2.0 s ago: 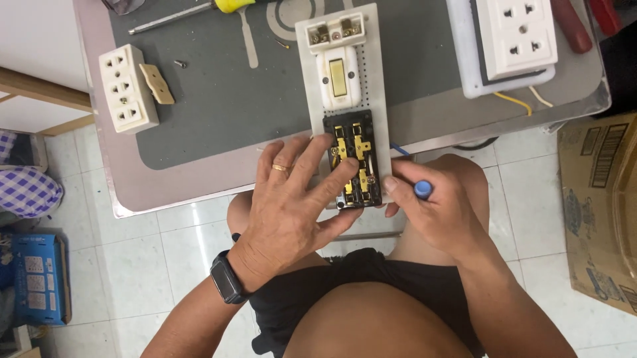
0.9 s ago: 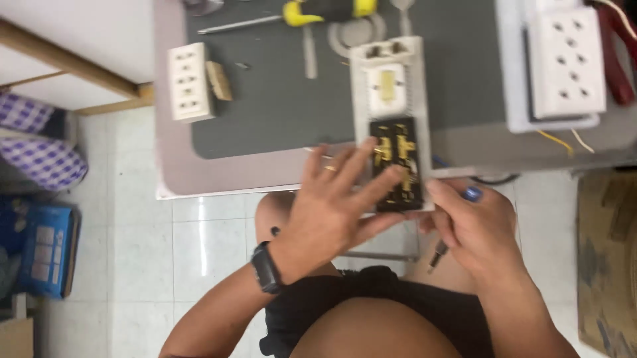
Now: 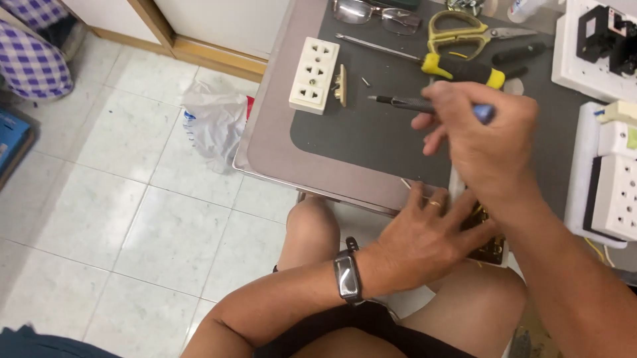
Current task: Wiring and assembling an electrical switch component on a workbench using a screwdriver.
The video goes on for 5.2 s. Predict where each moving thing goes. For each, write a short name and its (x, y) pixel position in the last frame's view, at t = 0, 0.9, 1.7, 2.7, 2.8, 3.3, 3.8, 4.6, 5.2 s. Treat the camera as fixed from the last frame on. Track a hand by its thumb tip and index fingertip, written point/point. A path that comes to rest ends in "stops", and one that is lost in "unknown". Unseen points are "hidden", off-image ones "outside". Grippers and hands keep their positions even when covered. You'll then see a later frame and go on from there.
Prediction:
blue-capped precision screwdriver: (430, 105) (363, 90) hidden (633, 321) (631, 318) (619, 317) (613, 319) (593, 307) (586, 299)
white switch board with black socket base: (480, 204) (484, 181) (511, 178) (507, 197) stops
small silver screw: hidden (327, 88) hidden (532, 276) (533, 274) (526, 276) (546, 280) (538, 275) (531, 273)
left hand: (466, 225)/(494, 218) (468, 227)/(476, 221) (495, 255)/(519, 221) (484, 268)/(510, 239) (481, 267)/(509, 239) (480, 269)/(510, 239) (491, 277)/(513, 239) (495, 279)/(511, 239) (486, 275)/(510, 238)
right hand: (438, 87)/(423, 98) (355, 85)/(353, 94) unknown

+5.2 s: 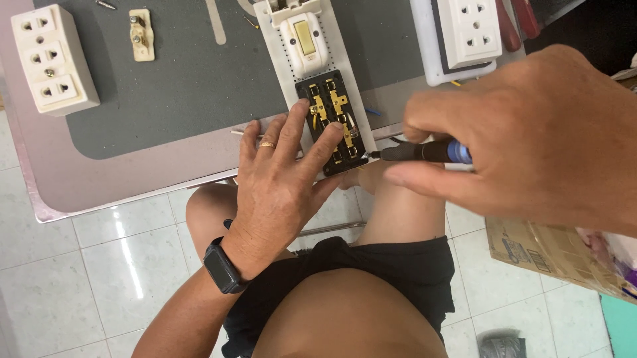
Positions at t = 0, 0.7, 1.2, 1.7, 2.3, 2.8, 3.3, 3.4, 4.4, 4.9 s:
blue-capped precision screwdriver: (422, 152) (421, 151) (397, 123) (398, 113) (404, 112) (377, 109) (380, 71) (384, 65) (381, 110) (384, 104)
white switch board with black socket base: (317, 78) (315, 76) (297, 53) (298, 51) (312, 48) (323, 56) (334, 65) (333, 66) (337, 71) (328, 63)
small silver screw: (364, 155) (361, 159) (344, 128) (344, 127) (357, 131) (361, 133) (366, 134) (368, 135) (372, 144) (368, 144)
left hand: (353, 172)/(338, 126) (347, 169)/(333, 125) (330, 149)/(316, 98) (340, 146)/(318, 97) (336, 145)/(321, 86) (332, 153)/(341, 63) (338, 153)/(349, 67) (339, 153)/(347, 67) (344, 162)/(353, 86) (338, 160)/(343, 88)
right hand: (396, 174)/(441, 143) (392, 167)/(438, 141) (387, 127)/(419, 118) (389, 105)/(441, 121) (410, 110)/(443, 120) (387, 115)/(393, 130) (367, 102)/(381, 106) (367, 104)/(378, 104) (387, 114)/(396, 106) (375, 108)/(425, 99)

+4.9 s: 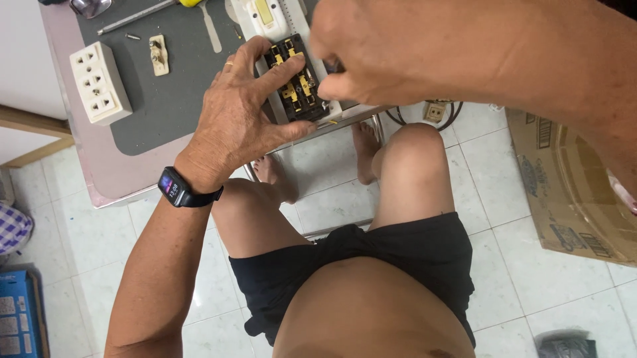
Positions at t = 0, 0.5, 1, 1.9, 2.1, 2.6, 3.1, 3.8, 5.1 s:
blue-capped precision screwdriver: (333, 68) (331, 78) (328, 75) (330, 85) (331, 88) (321, 76) (394, 149) (363, 124) (362, 144)
white switch board with black socket base: (285, 42) (279, 46) (278, 44) (273, 38) (275, 47) (269, 49) (264, 38) (276, 36) (279, 58)
small silver screw: (325, 105) (322, 105) (319, 105) (311, 102) (311, 101) (301, 102) (309, 111) stops
left hand: (311, 128)/(302, 62) (311, 127)/(298, 59) (314, 126)/(299, 56) (315, 128)/(292, 58) (317, 129)/(265, 42) (312, 128)/(262, 45) (280, 98)/(236, 39) (292, 83)/(256, 66) (206, 77)/(185, 60)
right hand: (329, 73)/(368, 57) (328, 94)/(351, 65) (373, 44)/(372, 52) (336, 108)/(347, 77) (325, 106)/(358, 70) (300, 86)/(335, 72) (386, 84)/(389, 128) (333, 111)/(333, 85) (336, 124)/(341, 97)

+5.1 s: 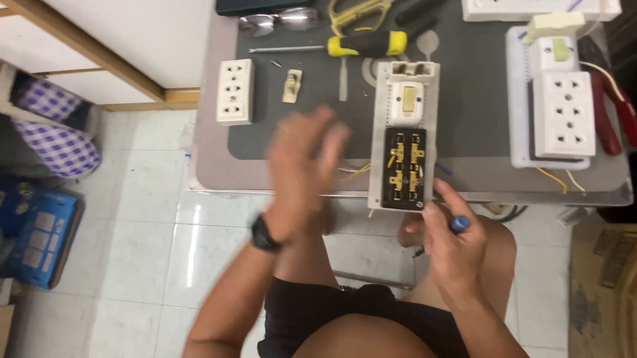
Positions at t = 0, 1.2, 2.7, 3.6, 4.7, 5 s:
blue-capped precision screwdriver: (446, 233) (492, 279) (565, 291) (430, 112) (407, 94) (407, 95)
small silver screw: (276, 64) hidden hidden (395, 126) (384, 127) (383, 127)
left hand: (339, 132)/(329, 113) (392, 123)/(389, 129) (380, 137)/(391, 109) (388, 132)/(397, 124) (377, 150)/(383, 125) (406, 195)/(398, 164)
right hand: (429, 206)/(439, 181) (523, 239)/(501, 224) (610, 292)/(544, 266) (419, 84)/(428, 61) (404, 92)/(390, 51) (400, 91)/(393, 66)

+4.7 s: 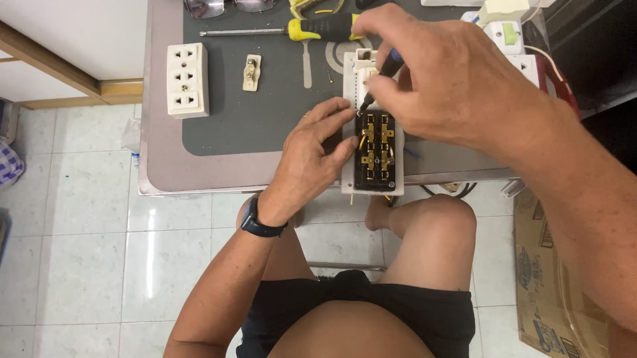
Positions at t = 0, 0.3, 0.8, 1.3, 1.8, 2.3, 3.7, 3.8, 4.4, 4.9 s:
blue-capped precision screwdriver: (381, 78) (382, 78) (373, 77) (369, 85) (367, 87) hidden (381, 75) (387, 82) (368, 99) hidden
white switch board with black socket base: (373, 123) (373, 122) (371, 121) (368, 120) (368, 122) (371, 124) (350, 117) (349, 118) (351, 114) (366, 119)
small silver screw: (358, 113) (357, 113) (355, 111) (354, 112) (353, 114) hidden (337, 113) (339, 113) (339, 111) (354, 114)
left hand: (351, 137)/(355, 111) (383, 181)/(374, 150) (389, 179)/(373, 150) (392, 189)/(378, 147) (391, 193)/(377, 140) (394, 190)/(383, 149) (374, 185)/(368, 164) (375, 186)/(367, 164) (372, 184)/(363, 162) (380, 188)/(370, 163)
right hand: (379, 75)/(362, 31) (374, 74)/(366, 48) (360, 72)/(360, 57) (362, 75)/(404, 58) (364, 74)/(402, 64) (344, 79)/(384, 65) (366, 72)/(390, 58) (375, 85)/(392, 65) (376, 94)/(432, 78) (379, 82)/(389, 78)

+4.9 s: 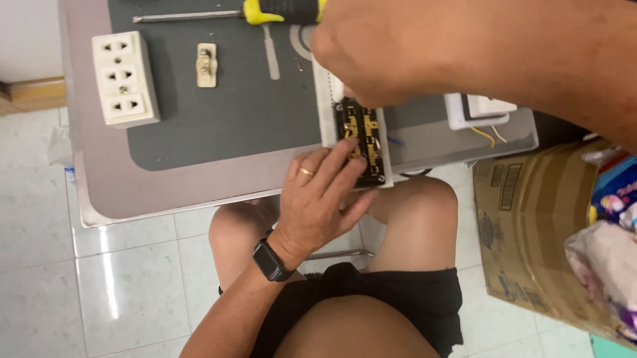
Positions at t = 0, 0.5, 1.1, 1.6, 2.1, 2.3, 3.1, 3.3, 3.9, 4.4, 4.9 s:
blue-capped precision screwdriver: hidden hidden (346, 93) (344, 94) (344, 95) (344, 96) (429, 170) (417, 172) hidden hidden hidden
white switch board with black socket base: (353, 111) (358, 124) (354, 111) (350, 107) (348, 119) (348, 110) stops
right hand: (359, 68)/(371, 62) (359, 64)/(357, 76) (350, 74)/(368, 61) (355, 65)/(364, 53) (366, 75)/(364, 78) (358, 63)/(368, 63) (439, 178)/(473, 166) (429, 186)/(459, 168) (471, 172)/(472, 197) (452, 158)/(451, 184) (446, 170)/(446, 197)

